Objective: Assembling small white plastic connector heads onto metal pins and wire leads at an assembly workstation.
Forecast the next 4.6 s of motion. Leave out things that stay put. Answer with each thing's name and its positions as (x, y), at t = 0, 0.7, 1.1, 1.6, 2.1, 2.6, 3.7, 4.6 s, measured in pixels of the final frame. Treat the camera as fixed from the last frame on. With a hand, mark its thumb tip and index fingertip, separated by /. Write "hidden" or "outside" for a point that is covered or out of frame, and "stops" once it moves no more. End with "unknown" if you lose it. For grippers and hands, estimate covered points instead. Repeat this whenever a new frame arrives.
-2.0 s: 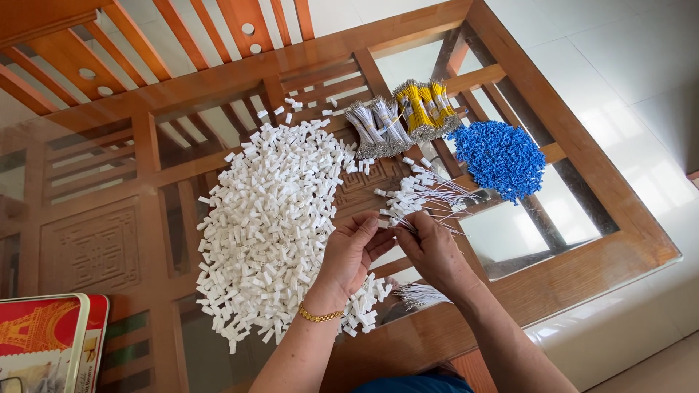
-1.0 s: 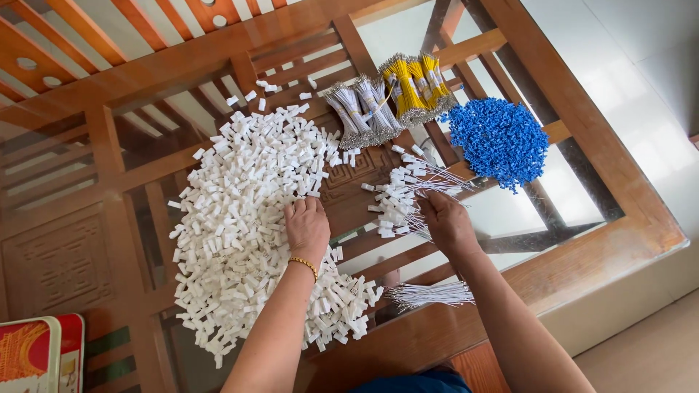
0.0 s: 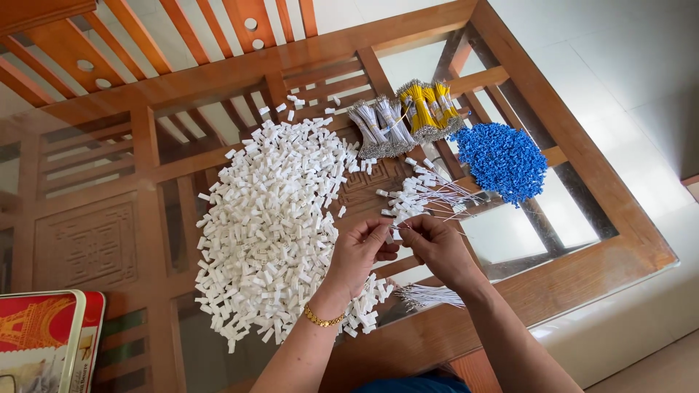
left hand: (384, 227)/(389, 223) (388, 231)/(391, 230) (372, 223)/(375, 218) (381, 228)/(381, 222) (380, 226)/(379, 222) (384, 226)/(379, 218) (384, 223)/(389, 222) (376, 222)/(378, 220)

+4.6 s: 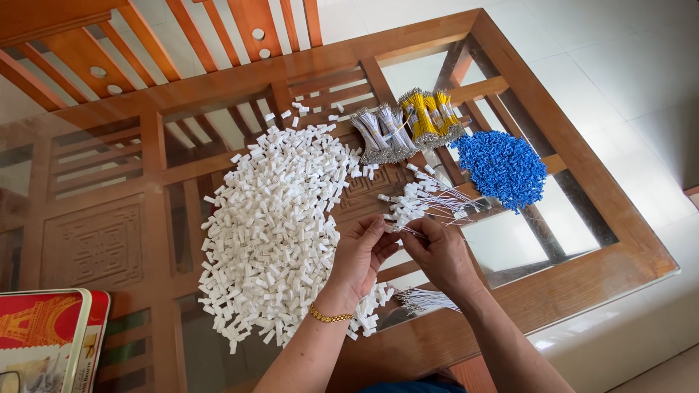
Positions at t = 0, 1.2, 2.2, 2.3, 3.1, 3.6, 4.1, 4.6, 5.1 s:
small white plastic connector: hidden hidden (376, 241) (382, 243) (401, 232) (394, 229) (391, 227) (397, 231) (396, 230)
small bunch of white wire leads: (411, 230) (422, 214) (422, 241) (423, 241) (414, 233) (421, 231) (418, 231) (414, 232) (410, 232)
left hand: (379, 222)/(381, 220) (351, 222)/(347, 213) (378, 256)/(374, 254) (381, 251)/(377, 249) (399, 233)/(401, 233) (383, 222)/(388, 218) (380, 221)/(385, 220) (388, 226)/(388, 226) (389, 227)/(389, 228)
right hand: (404, 236)/(405, 235) (420, 219)/(420, 215) (416, 244)/(418, 245) (418, 244)/(421, 243) (413, 240)/(413, 236) (412, 238)/(414, 237) (407, 238)/(411, 239) (407, 239)/(408, 238) (402, 236)/(404, 241)

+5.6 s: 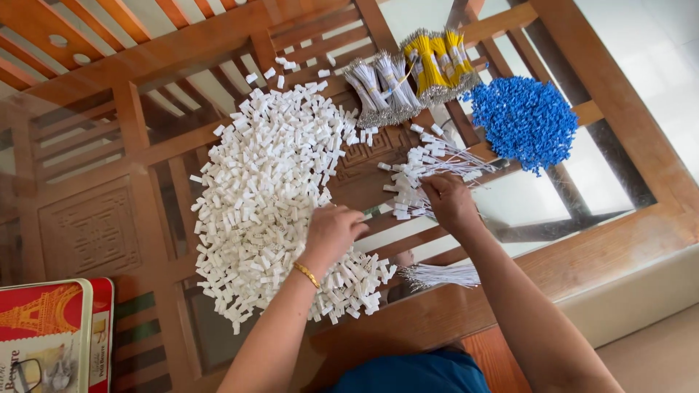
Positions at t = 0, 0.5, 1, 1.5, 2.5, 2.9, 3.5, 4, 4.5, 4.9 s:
small white plastic connector: hidden hidden (380, 233) (393, 203) (397, 198) (398, 201) (397, 206) hidden hidden hidden
small bunch of white wire leads: (426, 181) (434, 221) (418, 212) (414, 208) (410, 205) (410, 209) (404, 208) hidden hidden hidden
small bunch of white wire leads: hidden hidden hidden hidden hidden hidden hidden hidden (416, 268) (419, 235)
left hand: (366, 225)/(363, 218) (403, 287)/(396, 264) (381, 239)/(373, 241) (388, 207)/(393, 196) (389, 199)/(385, 193) (389, 200)/(383, 196) (388, 205)/(382, 202) (392, 278)/(391, 257) (387, 270)/(382, 266) (383, 243)/(380, 243)
right hand: (421, 184)/(420, 179) (436, 230)/(436, 222) (422, 221)/(421, 221) (417, 215)/(416, 219) (413, 214)/(413, 214) (412, 215)/(410, 215) (405, 216)/(407, 217) (423, 193)/(425, 189) (420, 275)/(429, 267) (428, 236)/(426, 234)

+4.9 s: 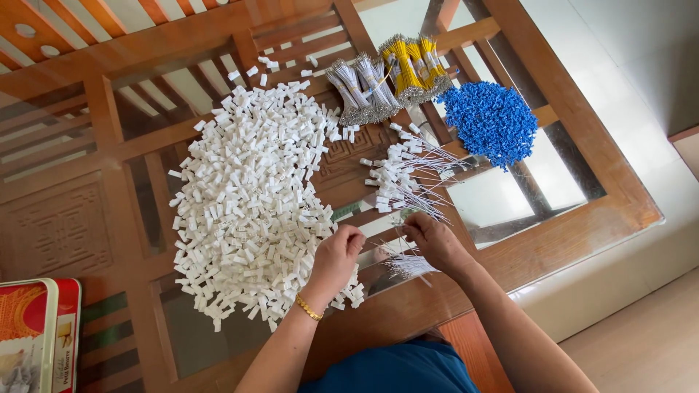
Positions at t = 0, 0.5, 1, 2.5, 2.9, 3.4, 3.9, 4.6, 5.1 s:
small bunch of white wire leads: (398, 228) (397, 217) (395, 214) (385, 207) (399, 207) (397, 211) (396, 211) (393, 214) (401, 195)
left hand: (363, 237)/(360, 238) (361, 225)/(362, 221) (392, 233)/(392, 223) (374, 211)/(378, 213) (364, 213)/(368, 198) (354, 204)/(357, 198) (360, 212)/(362, 201) (366, 214)/(366, 206) (348, 207)/(343, 193)
right hand: (406, 229)/(404, 227) (403, 221)/(396, 219) (385, 218)/(382, 224) (379, 216)/(379, 214) (386, 214)/(385, 210) (386, 220)/(386, 215) (387, 221)/(390, 217) (384, 222)/(389, 223) (396, 200)/(400, 203)

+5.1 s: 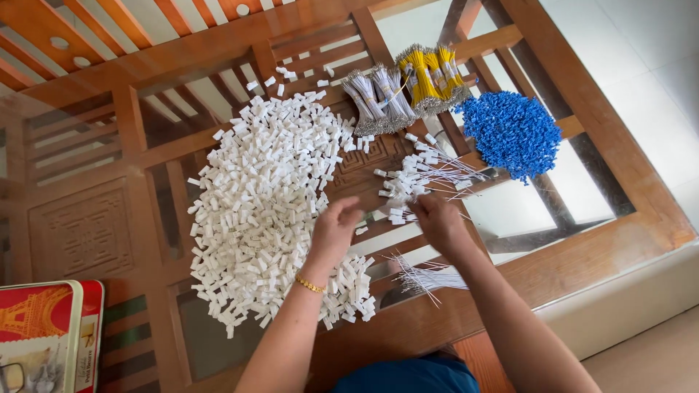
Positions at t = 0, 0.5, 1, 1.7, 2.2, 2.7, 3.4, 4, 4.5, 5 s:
small bunch of white wire leads: (416, 203) (422, 197) (407, 208) (408, 216) (403, 216) (401, 220) (390, 216) (423, 198) (413, 215) (398, 221)
left hand: (362, 214)/(358, 199) (362, 230)/(356, 231) (373, 218)/(377, 210) (372, 220)/(381, 209) (374, 223)/(379, 213) (377, 226)/(383, 215) (381, 220)/(384, 213) (348, 228)/(340, 218) (365, 224)/(371, 216) (384, 226)/(391, 229)
right hand: (411, 208)/(415, 211) (414, 204)/(411, 188) (400, 221)/(400, 216) (399, 224)/(396, 226) (396, 227)/(396, 228) (396, 232)/(399, 231) (387, 226)/(390, 223) (416, 202)/(415, 209) (402, 224)/(403, 224) (393, 235)/(393, 225)

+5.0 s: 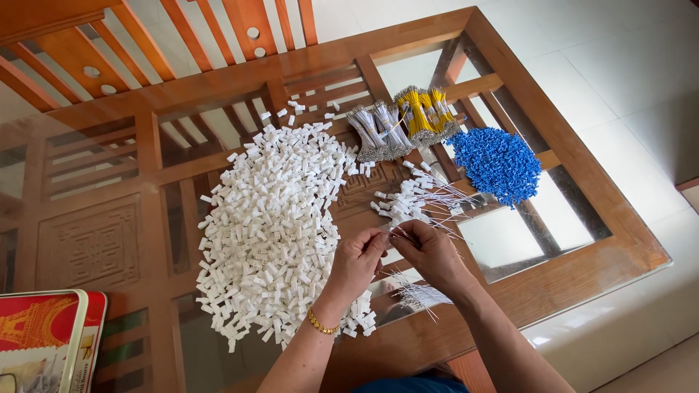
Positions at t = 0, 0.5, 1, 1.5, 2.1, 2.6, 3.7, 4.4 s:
left hand: (386, 235)/(393, 239) (378, 235)/(380, 224) (375, 236)/(371, 223) (373, 235)/(371, 229) (375, 234)/(379, 229) (367, 230)/(373, 223) (373, 230)/(372, 228) (374, 236)/(372, 234)
right hand: (394, 244)/(395, 235) (402, 243)/(402, 240) (405, 233)/(405, 230) (397, 240)/(396, 241) (397, 243)/(398, 239) (396, 243)/(402, 240) (396, 240)/(400, 237) (395, 236)/(396, 233)

